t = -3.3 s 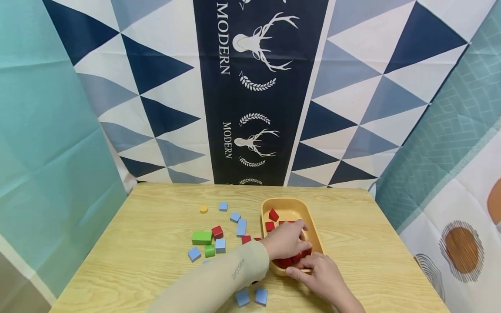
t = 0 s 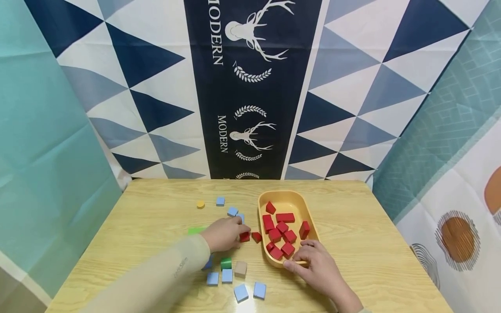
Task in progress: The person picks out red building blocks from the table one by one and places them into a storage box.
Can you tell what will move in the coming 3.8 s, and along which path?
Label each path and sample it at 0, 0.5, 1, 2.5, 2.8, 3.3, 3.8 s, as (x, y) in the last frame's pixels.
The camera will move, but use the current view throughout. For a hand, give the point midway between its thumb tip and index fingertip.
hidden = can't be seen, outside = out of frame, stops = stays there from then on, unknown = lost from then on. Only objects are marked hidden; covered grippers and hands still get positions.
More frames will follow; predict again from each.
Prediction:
red square block: (244, 237) (243, 236) (273, 218) (298, 240) stops
left hand: (254, 238) (251, 235) (288, 221) (267, 243) (265, 241) (257, 239) unknown

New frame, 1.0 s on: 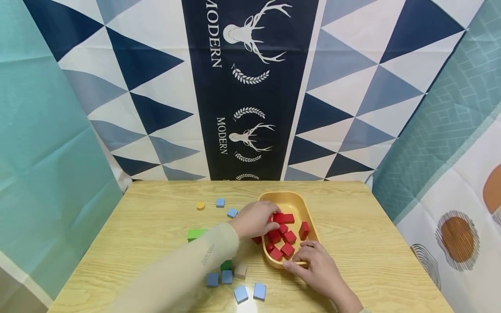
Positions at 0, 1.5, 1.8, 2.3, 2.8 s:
red square block: (272, 218) (298, 240) stops
left hand: (287, 221) (267, 244) (264, 242) (257, 240) unknown

